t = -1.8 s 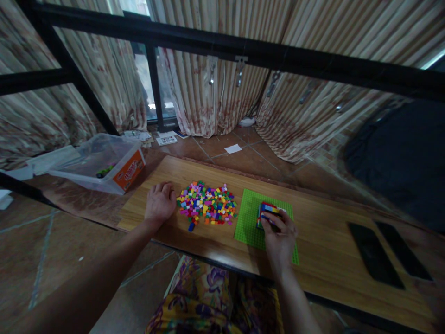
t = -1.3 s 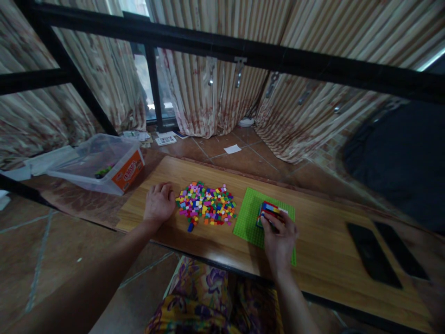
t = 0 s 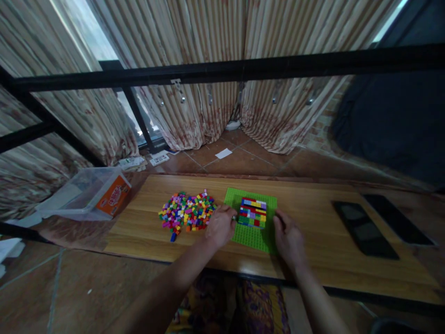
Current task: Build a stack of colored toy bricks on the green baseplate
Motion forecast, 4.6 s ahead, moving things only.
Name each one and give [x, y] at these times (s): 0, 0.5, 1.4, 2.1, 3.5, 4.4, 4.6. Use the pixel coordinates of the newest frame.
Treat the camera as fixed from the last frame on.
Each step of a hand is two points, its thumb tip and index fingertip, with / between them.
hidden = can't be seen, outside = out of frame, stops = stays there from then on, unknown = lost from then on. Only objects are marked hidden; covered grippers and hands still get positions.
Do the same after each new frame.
left hand: [233, 221]/[238, 218] [234, 216]/[240, 215] [236, 210]/[240, 201] [237, 210]/[238, 205] [227, 244]/[234, 232] [177, 241]/[177, 239] [179, 241]/[181, 239]
right hand: [276, 218]/[273, 212] [274, 210]/[269, 205] [273, 213]/[266, 207] [272, 214]/[266, 208] [268, 217]/[263, 213] stops

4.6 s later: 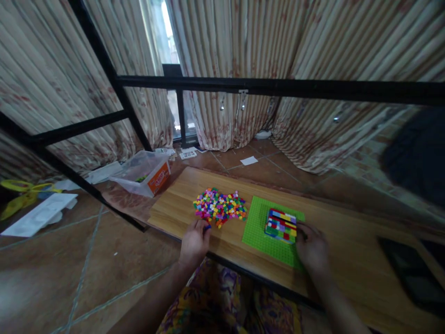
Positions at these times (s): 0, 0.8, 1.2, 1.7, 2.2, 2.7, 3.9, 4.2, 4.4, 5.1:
blue brick: [207, 227] [272, 224] stops
left hand: [209, 230]/[210, 228] [270, 226]/[275, 229] [271, 227]/[274, 226] [270, 227]/[270, 222] [232, 234]/[234, 233] [199, 223]/[204, 219] [209, 218]/[212, 214] [211, 216]/[215, 213] [215, 215]/[217, 210] [231, 215]/[234, 216]

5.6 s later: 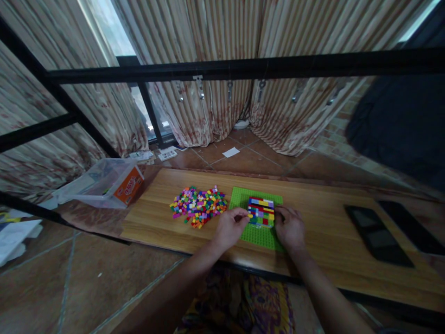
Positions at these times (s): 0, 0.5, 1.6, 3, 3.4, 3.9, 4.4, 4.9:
left hand: [248, 218]/[250, 219] [247, 220]/[250, 220] [252, 222]/[248, 215] [246, 213]/[244, 211] [212, 241]/[216, 239] [200, 230]/[203, 229] [200, 229]/[205, 225] [205, 227]/[209, 221]

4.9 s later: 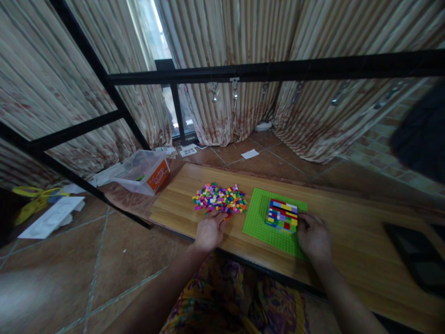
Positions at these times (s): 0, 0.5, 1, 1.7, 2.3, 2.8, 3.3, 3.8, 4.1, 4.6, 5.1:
small pink brick: hidden hidden hidden [220, 200] [221, 197] [271, 216] stops
left hand: [223, 222]/[228, 216] [223, 223]/[226, 222] [231, 220]/[229, 221] [219, 205]/[223, 205] [227, 201]/[228, 205] [269, 221]/[276, 222] [275, 220]/[281, 221] [275, 222]/[282, 222] [274, 222]/[281, 221] [275, 222]/[277, 226] [272, 224]/[278, 222]

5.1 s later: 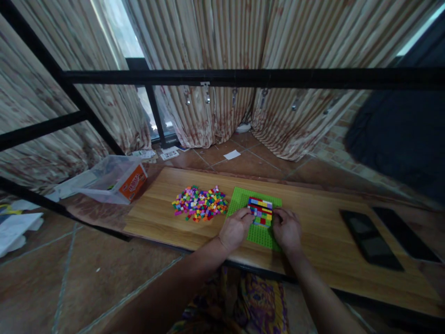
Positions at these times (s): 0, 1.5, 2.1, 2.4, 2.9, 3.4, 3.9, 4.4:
small purple brick: hidden hidden hidden hidden hidden [212, 209] [217, 215] [208, 219]
left hand: [251, 222]/[256, 220] [176, 209]/[179, 199] [176, 209]/[180, 200] [177, 210]/[181, 200] stops
right hand: [277, 216]/[271, 213] [261, 220]/[260, 220] [257, 218]/[256, 221] [251, 222]/[253, 223] [204, 213]/[205, 212] [214, 210]/[214, 210] [217, 218]/[217, 217] [210, 223]/[207, 219]

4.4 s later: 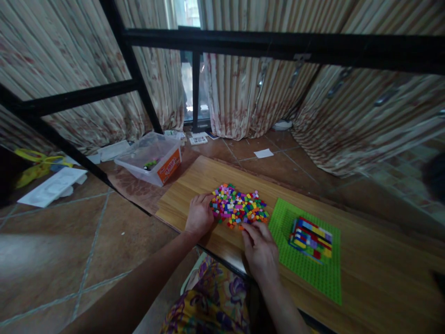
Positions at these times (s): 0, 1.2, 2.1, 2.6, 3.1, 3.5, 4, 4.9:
small purple brick: [244, 226] [308, 242] [309, 240] [308, 241] hidden hidden hidden hidden
right hand: [246, 231]/[242, 225] [312, 246]/[306, 243] [314, 253]/[305, 240] [315, 259]/[302, 240] [318, 270]/[307, 257] [261, 255]/[251, 246] [243, 223]/[246, 220] [268, 245]/[264, 244]

